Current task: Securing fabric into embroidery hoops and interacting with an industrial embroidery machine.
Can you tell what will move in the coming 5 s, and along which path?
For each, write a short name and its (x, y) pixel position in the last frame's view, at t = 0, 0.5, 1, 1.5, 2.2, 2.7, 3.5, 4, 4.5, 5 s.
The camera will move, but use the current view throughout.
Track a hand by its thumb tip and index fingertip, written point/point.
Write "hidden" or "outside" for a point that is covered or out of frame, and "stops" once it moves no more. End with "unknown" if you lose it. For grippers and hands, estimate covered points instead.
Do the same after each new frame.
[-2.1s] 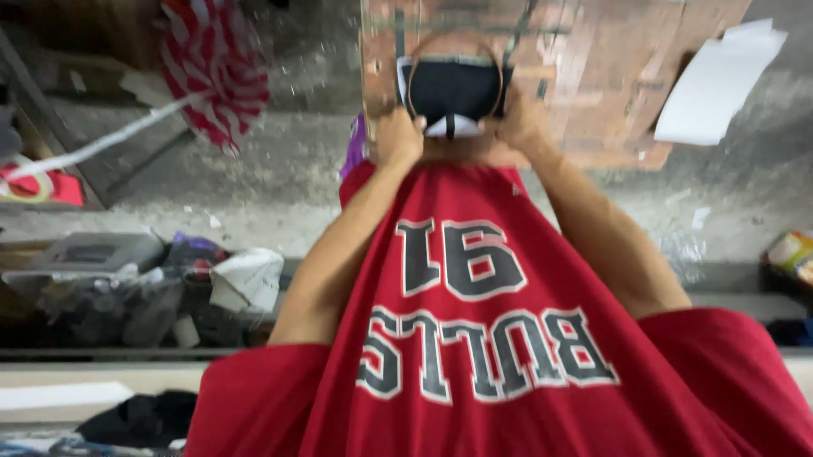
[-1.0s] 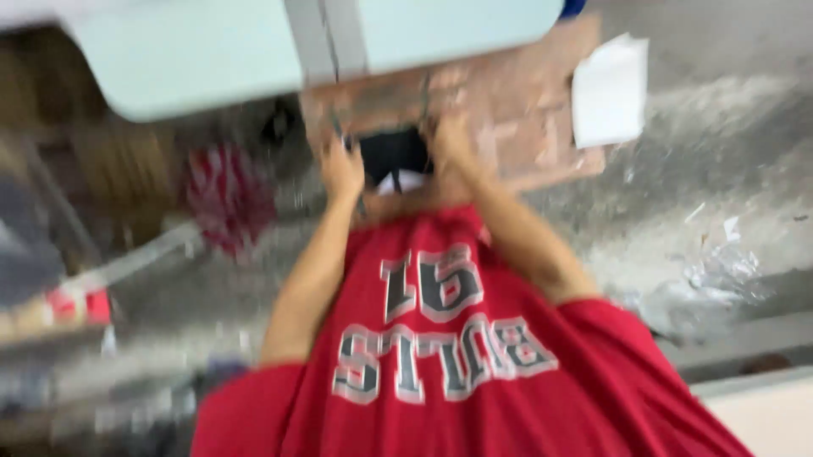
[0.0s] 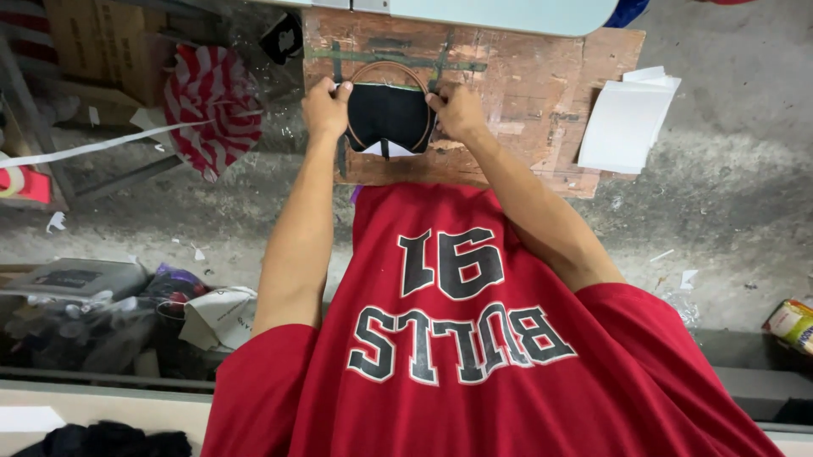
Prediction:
embroidery hoop fitted with black cap panel: (387, 112) (398, 111) (401, 120) (393, 117) (393, 114) (403, 113) outside outside outside hidden
brown outer hoop ring with clasp: hidden hidden hidden hidden hidden hidden hidden outside outside (425, 74)
brown inner hoop ring: hidden hidden hidden hidden hidden hidden hidden outside outside (433, 88)
left hand: (347, 83)/(335, 100) (379, 95)/(376, 88) (375, 84)/(375, 85) (369, 73)/(359, 62) (349, 93)/(342, 83) (348, 94)/(344, 92) outside outside outside (400, 97)/(405, 82)
right hand: (428, 95)/(433, 106) (403, 93)/(404, 86) (401, 83)/(406, 88) (403, 89)/(409, 68) (388, 83)/(404, 61) (434, 95)/(439, 90) outside (673, 84)/(661, 80) (620, 21)/(600, 27) (475, 95)/(480, 86)

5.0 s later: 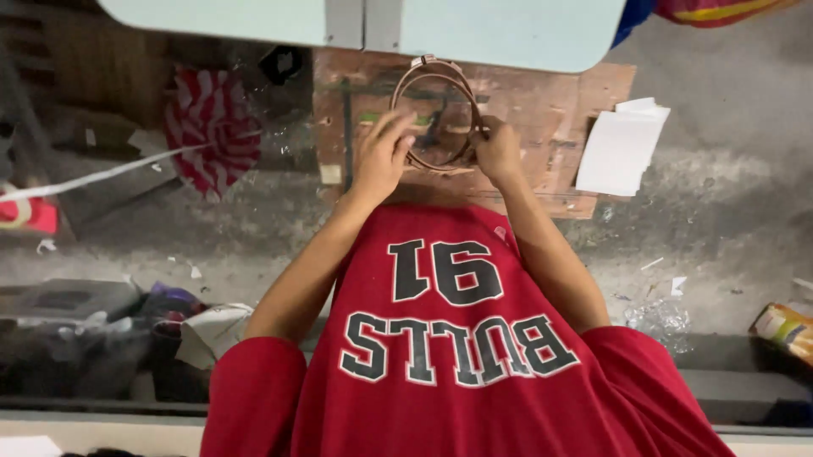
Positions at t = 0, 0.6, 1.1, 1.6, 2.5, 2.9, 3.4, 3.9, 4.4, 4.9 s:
brown outer hoop ring with clasp: (433, 112) (402, 119) (397, 133) (380, 118) (397, 135) stops
brown inner hoop ring: (440, 123) (514, 149) stops
black cap panel with white backing: hidden hidden hidden hidden hidden hidden hidden hidden outside (455, 87)
left hand: (412, 137)/(418, 124) (364, 125)/(365, 96) (357, 134)/(363, 105) (327, 127)/(331, 122) (353, 127)/(358, 112) (349, 122)/(360, 101) (330, 22)/(329, 41) unknown
right hand: (479, 128)/(482, 119) (497, 149)/(504, 127) (443, 141)/(440, 123) (433, 133)/(434, 135) (431, 122)/(430, 104) (433, 136)/(431, 118) (439, 144)/(437, 121) (435, 124)/(448, 104) (456, 80)/(464, 50) (497, 64)/(479, 60)

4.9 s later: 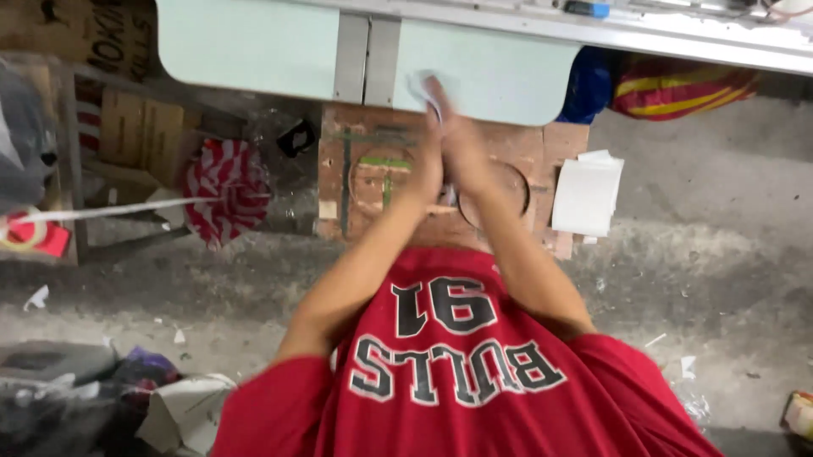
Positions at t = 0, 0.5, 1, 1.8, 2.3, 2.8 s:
black cap panel with white backing: (438, 127) (448, 79) (401, 184) (399, 192) (397, 188) (396, 185)
left hand: (433, 121)/(428, 90) (462, 58)/(474, 57) (369, 207)/(371, 180) (383, 168)/(377, 159) stops
right hand: (471, 106)/(458, 107) (451, 92)/(428, 92) (420, 169)/(427, 164) (402, 171)/(415, 173) stops

